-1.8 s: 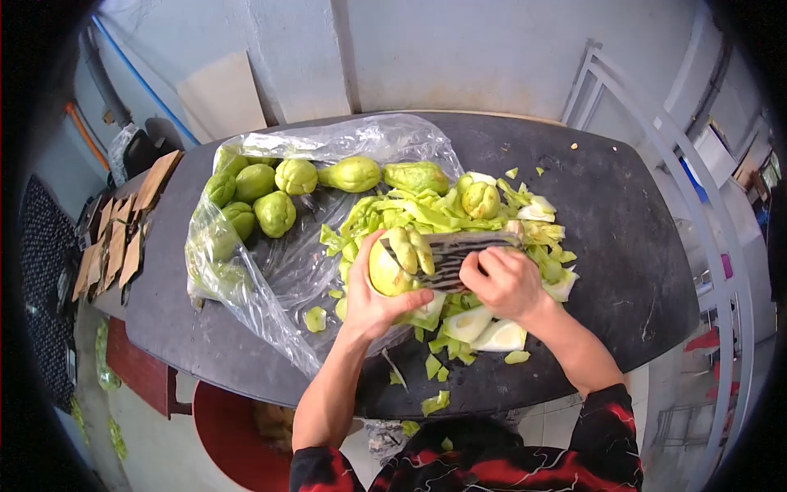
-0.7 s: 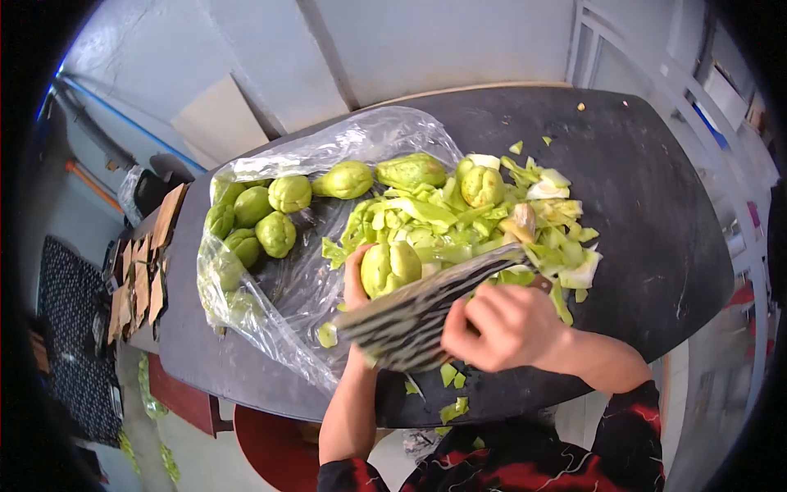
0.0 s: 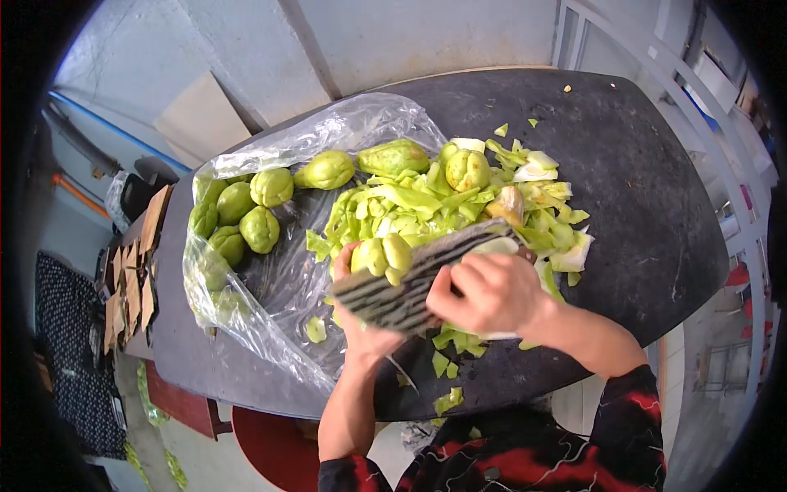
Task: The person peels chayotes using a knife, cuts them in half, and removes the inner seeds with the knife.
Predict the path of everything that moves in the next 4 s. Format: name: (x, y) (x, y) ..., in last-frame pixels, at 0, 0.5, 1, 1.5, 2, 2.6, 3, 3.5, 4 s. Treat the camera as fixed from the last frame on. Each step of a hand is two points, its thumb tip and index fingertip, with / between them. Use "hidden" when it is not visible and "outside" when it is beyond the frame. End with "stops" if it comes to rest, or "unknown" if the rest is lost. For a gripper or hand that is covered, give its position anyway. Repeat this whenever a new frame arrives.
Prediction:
cleaver with black striped blade: (418, 280) (458, 212) (445, 227) (421, 299) (418, 305) (442, 229) (409, 300) (423, 249) (426, 260)
large pale green chayote: (379, 264) (383, 266) (325, 259) (385, 258) (387, 262) (359, 273) (365, 247) (361, 275) (365, 290)
left hand: (432, 299)/(362, 247) (415, 289)/(369, 240) (280, 263)/(318, 223) (408, 310)/(364, 242) (411, 307)/(366, 246) (322, 286)/(355, 234) (325, 246)/(373, 226) (317, 269)/(353, 231) (326, 288)/(367, 227)
right hand: (453, 289)/(451, 284) (493, 222)/(491, 221) (483, 246)/(480, 241) (467, 304)/(467, 295) (472, 305)/(469, 301) (482, 245)/(478, 245) (450, 301)/(445, 297) (454, 263)/(457, 258) (460, 272)/(463, 266)

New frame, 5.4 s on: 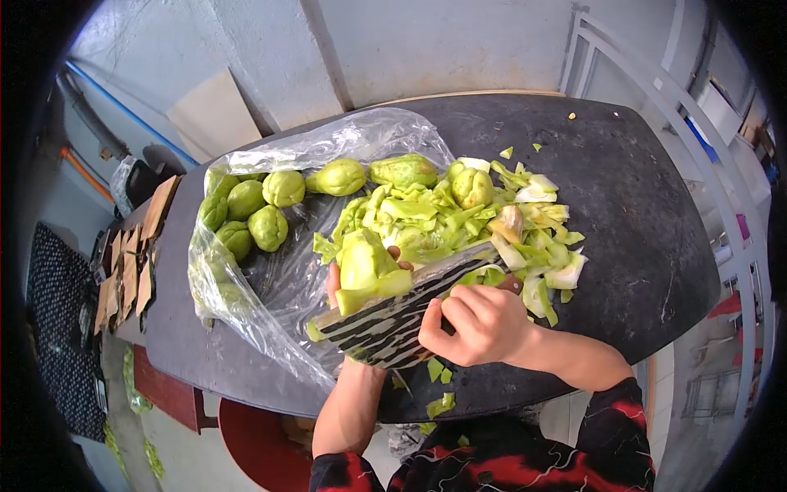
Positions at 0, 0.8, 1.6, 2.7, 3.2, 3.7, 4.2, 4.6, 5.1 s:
cleaver with black striped blade: (403, 314) (424, 272) (421, 281) (414, 293) (434, 242) (436, 247) (407, 308) (400, 312) (416, 286)
large pale green chayote: (368, 267) (368, 284) (364, 270) (361, 261) (382, 286) (384, 288) (360, 272) (365, 274) (352, 269)
left hand: (328, 264)/(374, 242) (321, 272)/(364, 236) (324, 262)/(367, 238) (325, 283)/(363, 245) (336, 294)/(388, 249) (338, 292)/(387, 248) (312, 270)/(366, 245) (317, 274)/(380, 248) (310, 275)/(360, 240)
right hand: (448, 311)/(442, 312) (450, 285)/(453, 282) (460, 292)/(462, 288) (449, 302)/(450, 301) (468, 259)/(462, 255) (463, 270)/(460, 266) (444, 319)/(443, 314) (436, 319)/(435, 319) (447, 297)/(446, 294)

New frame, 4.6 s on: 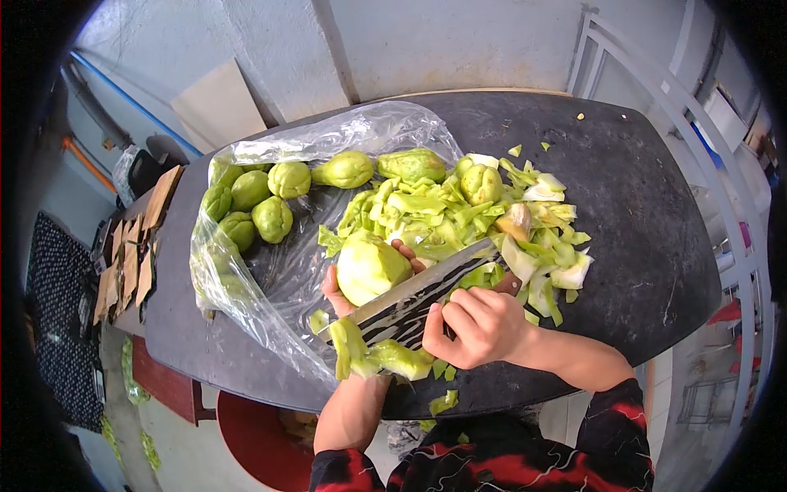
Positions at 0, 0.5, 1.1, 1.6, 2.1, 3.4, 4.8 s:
cleaver with black striped blade: (408, 307) (425, 281) (413, 300) (412, 308) (444, 230) (415, 307) (413, 302)
large pale green chayote: (373, 268) (360, 263) (364, 260) (377, 263) (385, 278) (375, 264) (379, 262)
left hand: (323, 267)/(389, 242) (317, 268)/(368, 233) (319, 274)/(379, 226) (330, 280)/(394, 231) (332, 276)/(395, 242) (333, 271)/(386, 231) (339, 263)/(386, 235)
right hand: (444, 316)/(444, 315) (456, 293)/(455, 290) (456, 308)/(455, 303) (458, 317)/(455, 311) (473, 250)/(469, 246) (460, 313)/(459, 308) (451, 310)/(454, 306)

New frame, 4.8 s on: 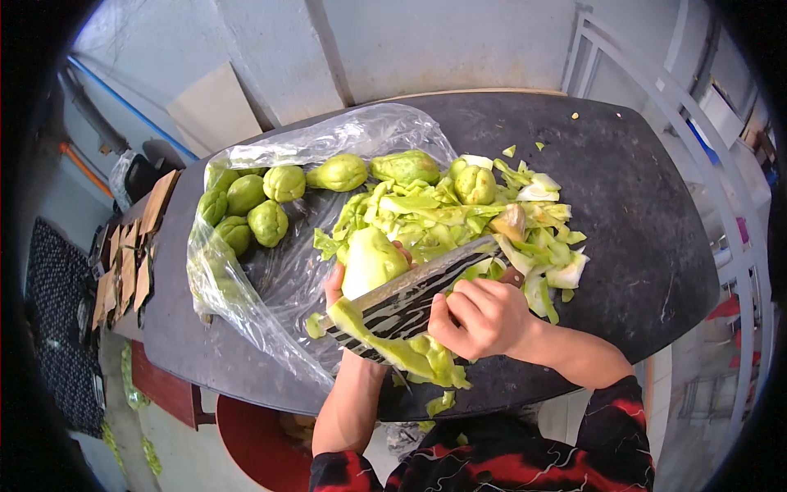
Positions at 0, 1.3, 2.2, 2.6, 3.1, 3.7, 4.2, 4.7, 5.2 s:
cleaver with black striped blade: (407, 304) (426, 269) (407, 309) (420, 277) (415, 300) (422, 284) (425, 271) (416, 297) (404, 316)
large pale green chayote: (373, 264) (362, 262) (374, 262) (380, 283) (367, 260) (363, 272) (392, 289) (363, 261) (370, 274)
left hand: (334, 266)/(379, 238) (324, 256)/(365, 231) (331, 275)/(376, 242) (334, 284)/(374, 240) (329, 260)/(378, 248) (326, 268)/(362, 239) (340, 281)/(380, 239) (313, 266)/(369, 242) (328, 275)/(376, 246)
right hand: (445, 311)/(448, 308) (461, 278)/(464, 275) (455, 315)/(455, 312) (456, 288)/(457, 284) (455, 309)/(454, 304) (455, 293)/(455, 290) (459, 285)/(463, 282) (457, 302)/(456, 297) (444, 322)/(443, 321)

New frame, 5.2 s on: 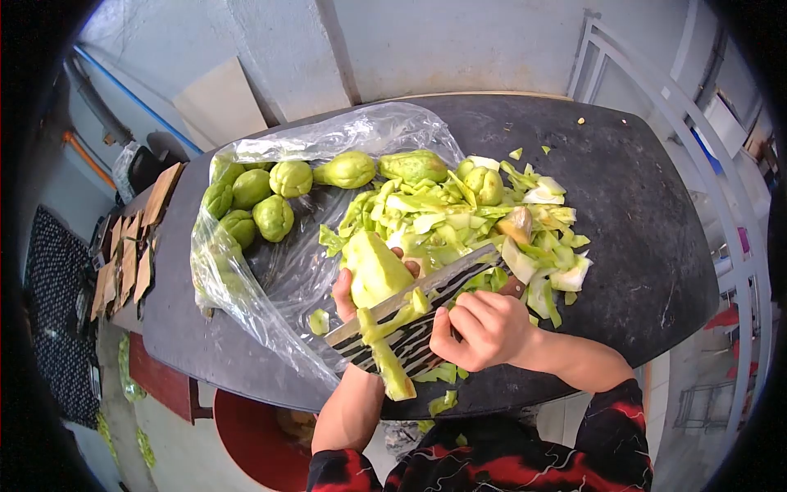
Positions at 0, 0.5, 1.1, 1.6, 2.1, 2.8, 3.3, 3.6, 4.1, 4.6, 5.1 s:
cleaver with black striped blade: (412, 314) (432, 279) (432, 279) (432, 277) (412, 314) (435, 277) (440, 266) (449, 246) (418, 312) (411, 318) (438, 272)
large pale green chayote: (379, 271) (373, 276) (385, 283) (371, 268) (376, 268) (362, 277) (378, 282) (398, 289) (376, 268) (383, 271) (364, 274)
left hand: (337, 271)/(386, 243) (338, 275)/(373, 233) (351, 284)/(389, 227) (332, 266)/(372, 237) (339, 274)/(389, 243) (326, 281)/(351, 234) (344, 287)/(382, 230) (363, 300)/(410, 253) (334, 268)/(386, 243) (342, 268)/(396, 248) (324, 273)/(363, 238)
right hand: (451, 320)/(451, 319) (458, 290)/(462, 288) (467, 286)/(468, 283) (469, 280)/(469, 279) (453, 316)/(453, 315) (472, 281)/(473, 280) (471, 276)/(473, 274) (475, 258)/(477, 257) (456, 311)/(455, 313) (446, 320)/(449, 323) (468, 279)/(470, 278)

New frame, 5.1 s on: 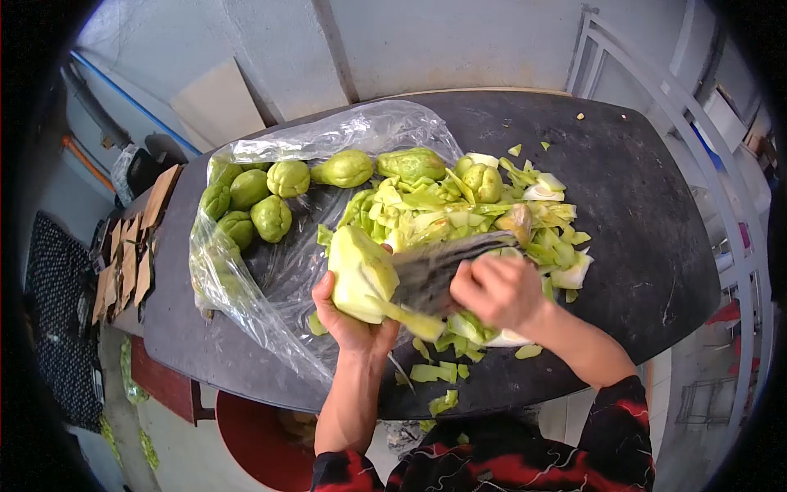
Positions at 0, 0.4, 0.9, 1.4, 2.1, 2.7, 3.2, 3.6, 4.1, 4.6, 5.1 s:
cleaver with black striped blade: (437, 272) (421, 307) (446, 241) (441, 255) (416, 312) (414, 324) (441, 261) (421, 300) (450, 238) (441, 262) (428, 295)
large pale green chayote: (362, 274) (371, 265) (395, 288) (391, 290) (379, 269) (383, 274) (393, 289) (389, 270) (405, 297) (400, 294) (374, 261)
left hand: (321, 274)/(360, 238) (332, 284)/(382, 241) (354, 296)/(397, 245) (353, 289)/(393, 239) (339, 274)/(382, 236) (349, 283)/(383, 232) (361, 288)/(393, 231) (362, 287)/(398, 233) (373, 305)/(411, 245) (365, 292)/(404, 241) (336, 261)/(377, 235)
right hand: (467, 279)/(469, 277) (463, 304)/(463, 303) (472, 249)/(476, 252) (474, 267)/(472, 264) (455, 313)/(458, 313) (460, 324)/(461, 326) (468, 269)/(471, 271) (464, 307)/(467, 308) (476, 250)/(479, 254) (467, 271)/(470, 273) (466, 300)/(467, 301)

